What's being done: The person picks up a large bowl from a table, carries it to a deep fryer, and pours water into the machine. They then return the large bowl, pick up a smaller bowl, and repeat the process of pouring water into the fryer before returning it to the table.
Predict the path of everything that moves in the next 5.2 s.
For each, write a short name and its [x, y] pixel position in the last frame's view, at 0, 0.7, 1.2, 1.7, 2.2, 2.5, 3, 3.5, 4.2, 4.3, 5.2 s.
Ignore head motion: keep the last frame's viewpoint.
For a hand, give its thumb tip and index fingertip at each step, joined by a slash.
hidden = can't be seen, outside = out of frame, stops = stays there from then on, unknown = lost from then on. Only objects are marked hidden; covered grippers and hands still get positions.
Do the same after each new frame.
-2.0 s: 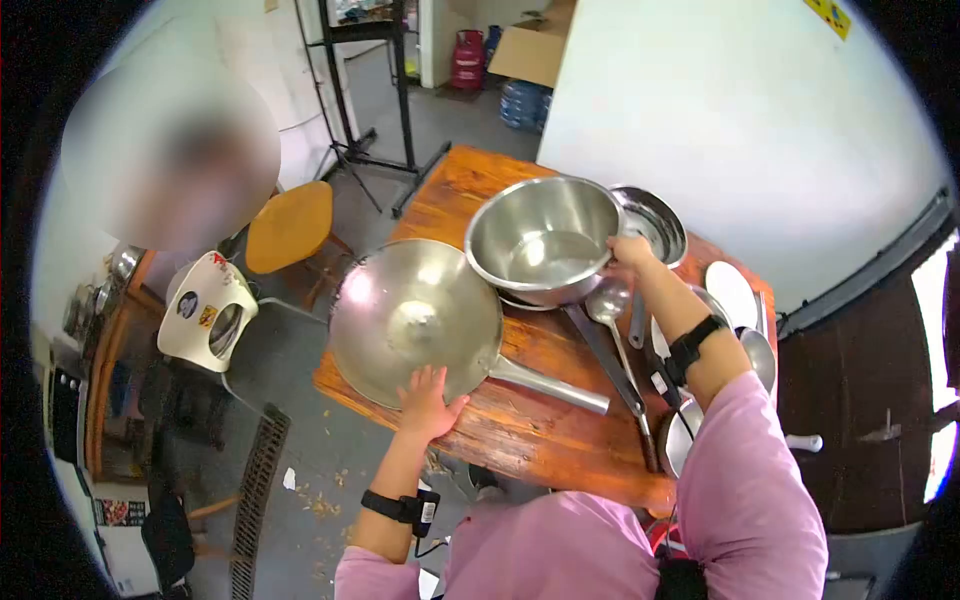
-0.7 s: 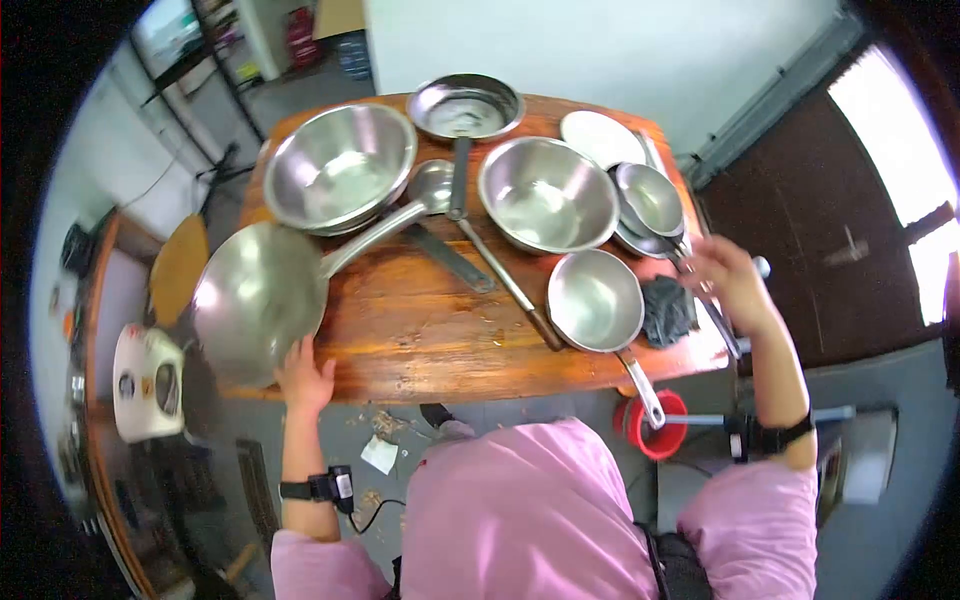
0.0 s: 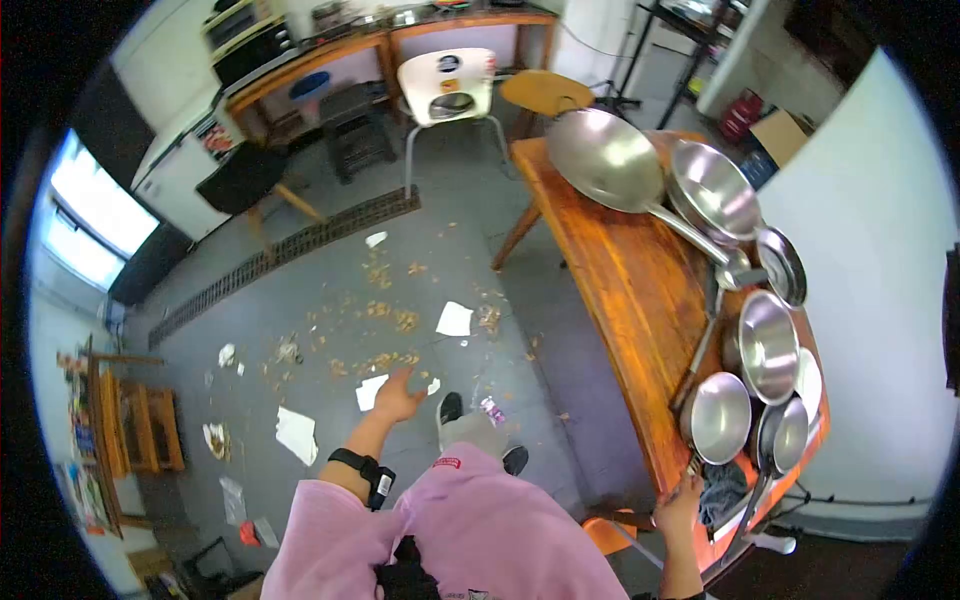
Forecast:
large stainless steel basin: [451, 103] [451, 103] [451, 103] [451, 103] [451, 103] [451, 103] [464, 115] [464, 112] [473, 82] [476, 71] [584, 34]
left hand: [425, 394]/[412, 366] [322, 471]/[313, 472] [323, 414]/[318, 418] [311, 295]/[305, 298] [359, 175]/[359, 186] [409, 124]/[405, 134] [421, 120]/[419, 129] [422, 114]/[424, 125] [435, 77]/[438, 91] [439, 65]/[444, 77] outside
right hand: [669, 497]/[687, 472] [654, 486]/[678, 458] [574, 442]/[578, 436] [511, 263]/[523, 262] [505, 172]/[509, 169] [504, 120]/[512, 118] [477, 93]/[482, 85] [478, 95]/[481, 85] [478, 93]/[482, 83] [479, 93]/[483, 84] [531, 59]/[583, 80]

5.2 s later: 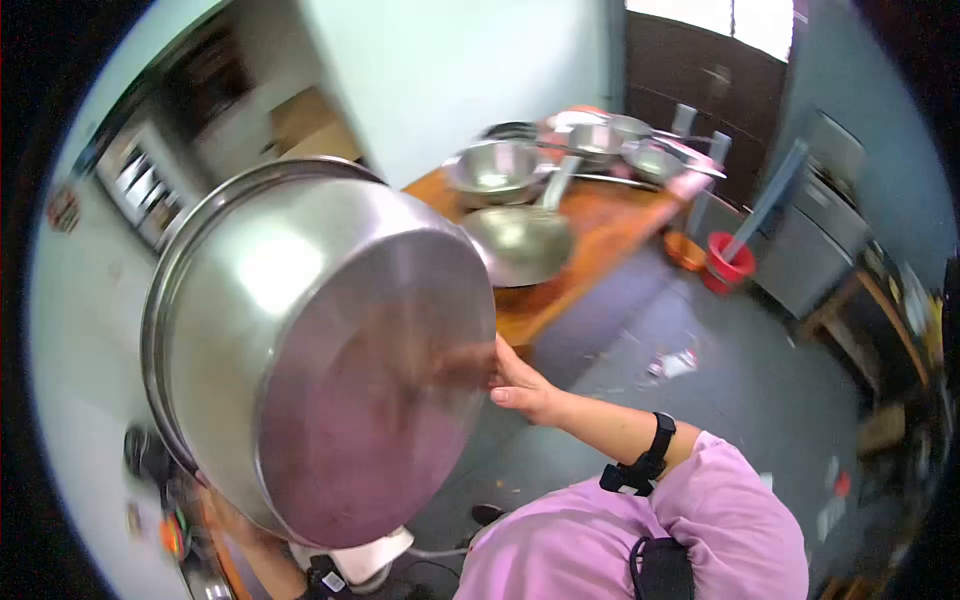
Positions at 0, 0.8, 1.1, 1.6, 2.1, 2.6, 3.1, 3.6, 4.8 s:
large stainless steel basin: [322, 352] [812, 246] [850, 219] [877, 171] [867, 157] [850, 144] [841, 151] [841, 156] [838, 169]
left hand: [217, 472]/[221, 451] [741, 219]/[733, 222] [795, 201]/[797, 212] [852, 140]/[858, 147] [843, 127]/[846, 130] [833, 113]/[830, 124] [813, 124]/[808, 130] [813, 142]/[808, 137] [814, 137]/[812, 135]
right hand: [495, 391]/[479, 330] [808, 332]/[813, 328] [847, 310]/[848, 312] [874, 244]/[884, 236] [880, 205]/[886, 206] [878, 163]/[880, 164] [862, 163]/[864, 162] [858, 164]/[859, 162] [856, 156]/[856, 155]

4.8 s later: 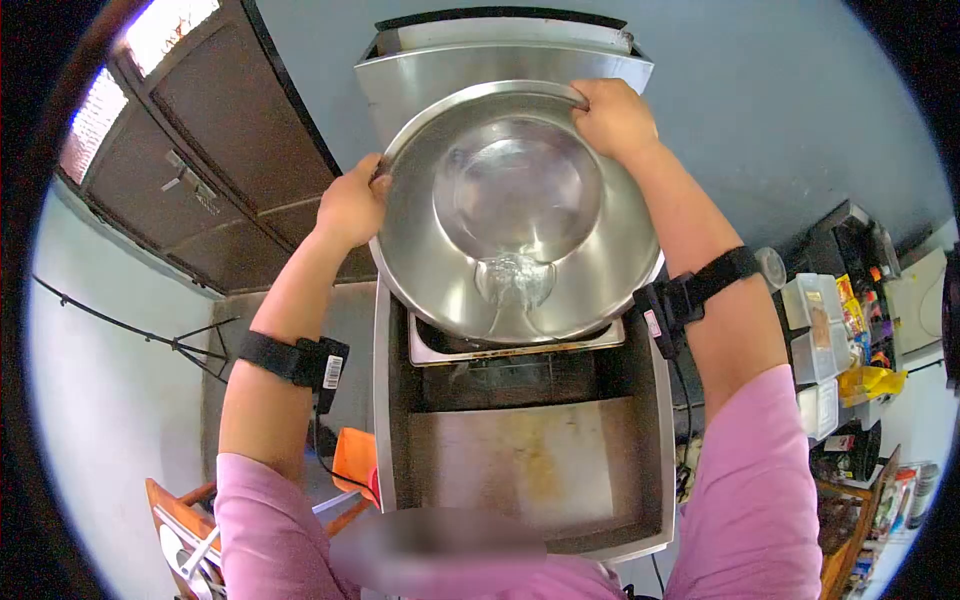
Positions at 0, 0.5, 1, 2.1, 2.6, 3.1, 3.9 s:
left hand: [385, 178]/[383, 162] [387, 176]/[381, 160] [380, 196]/[365, 186] [387, 201]/[371, 195] [393, 229]/[378, 215] [383, 184]/[373, 157] [396, 192]/[379, 174]
right hand: [580, 110]/[579, 103] [576, 106]/[577, 96] [595, 113]/[603, 103] [564, 106]/[565, 94] [607, 150]/[625, 149] [629, 177]/[644, 135] [622, 174]/[633, 156]

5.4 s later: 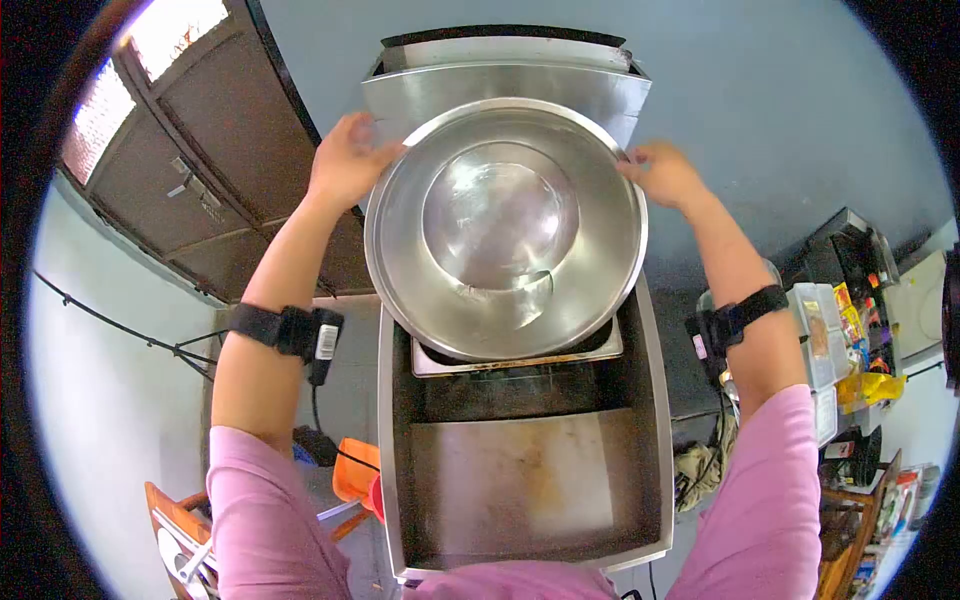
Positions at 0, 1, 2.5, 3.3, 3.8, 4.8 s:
large stainless steel basin: [507, 229] [516, 220] [549, 338] [561, 175] [516, 159] [552, 215]
left hand: [401, 151]/[374, 124] [387, 231]/[389, 233] [382, 221]/[358, 252] [402, 196]/[399, 205] [378, 216]/[379, 219] [389, 234]/[387, 247]
right hand: [617, 170]/[632, 150] [636, 241]/[637, 231] [661, 305]/[661, 297] [712, 137]/[724, 133] [706, 185]/[721, 181] [702, 258]/[707, 237]

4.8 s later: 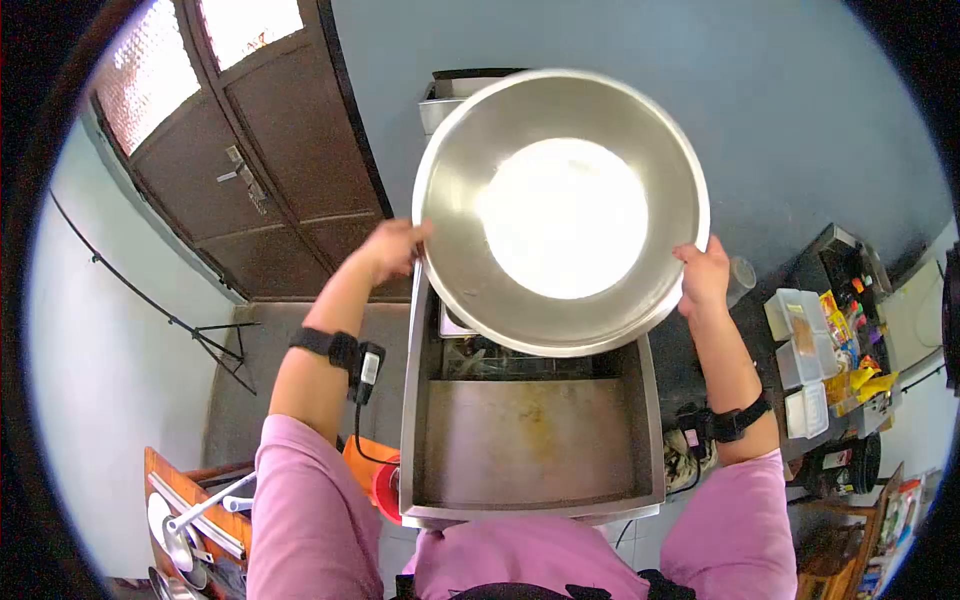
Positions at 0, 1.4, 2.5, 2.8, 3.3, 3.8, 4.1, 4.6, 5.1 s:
large stainless steel basin: [561, 213] [526, 274] [524, 268] [528, 271] [528, 271] [527, 279] [528, 277] [525, 280] [525, 242]
left hand: [432, 222]/[426, 236] [455, 289]/[445, 278] [539, 346]/[533, 311] [504, 336]/[502, 315] [512, 338]/[517, 314] [501, 345]/[505, 316] [511, 342]/[515, 308] [491, 336]/[497, 282] [457, 291]/[393, 214]
right hand: [678, 247]/[683, 231] [616, 247]/[630, 222] [597, 329]/[583, 313] [584, 332]/[574, 313] [592, 327]/[587, 312] [645, 308]/[628, 279] [649, 299]/[628, 264] [575, 324]/[583, 313] [607, 195]/[620, 193]

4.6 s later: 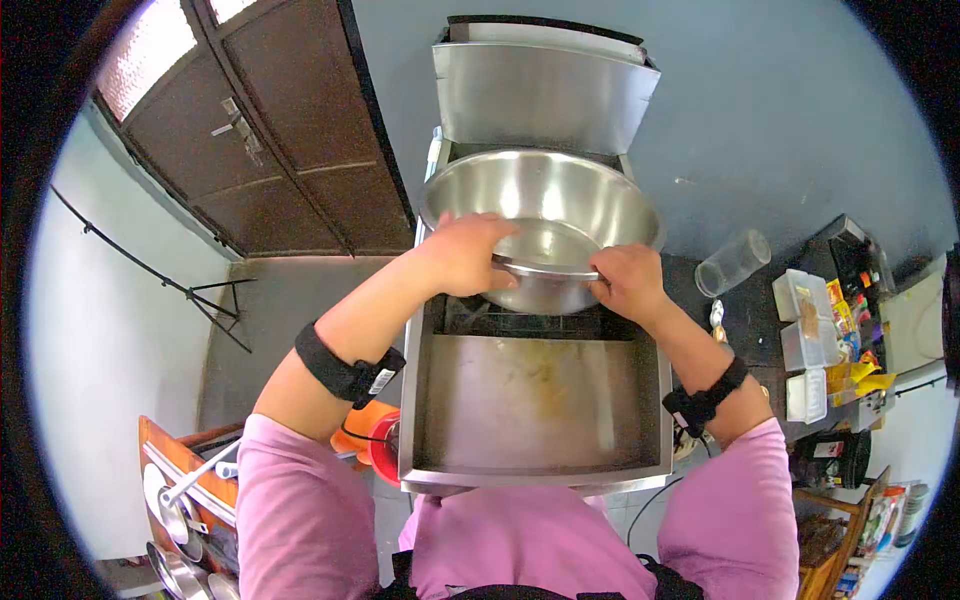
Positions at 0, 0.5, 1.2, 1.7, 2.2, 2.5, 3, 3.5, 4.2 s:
large stainless steel basin: [542, 228] [546, 186] [603, 133] [614, 111] [557, 152] [530, 142] [530, 184] [589, 260] [341, 549]
left hand: [503, 285]/[511, 228] [469, 234]/[404, 149] [472, 135]/[462, 138] [470, 126]/[476, 143] [447, 212]/[412, 193] [429, 208]/[394, 185] [449, 250]/[413, 220] [455, 379]/[407, 338] [360, 590]/[323, 539]
right hand: [590, 278]/[600, 267] [637, 143]/[650, 144] [741, 145]/[720, 157] [766, 133]/[743, 144] [692, 147]/[700, 149] [674, 117]/[684, 120] [652, 158]/[665, 155] [681, 190]/[688, 171] [762, 574]/[793, 480]

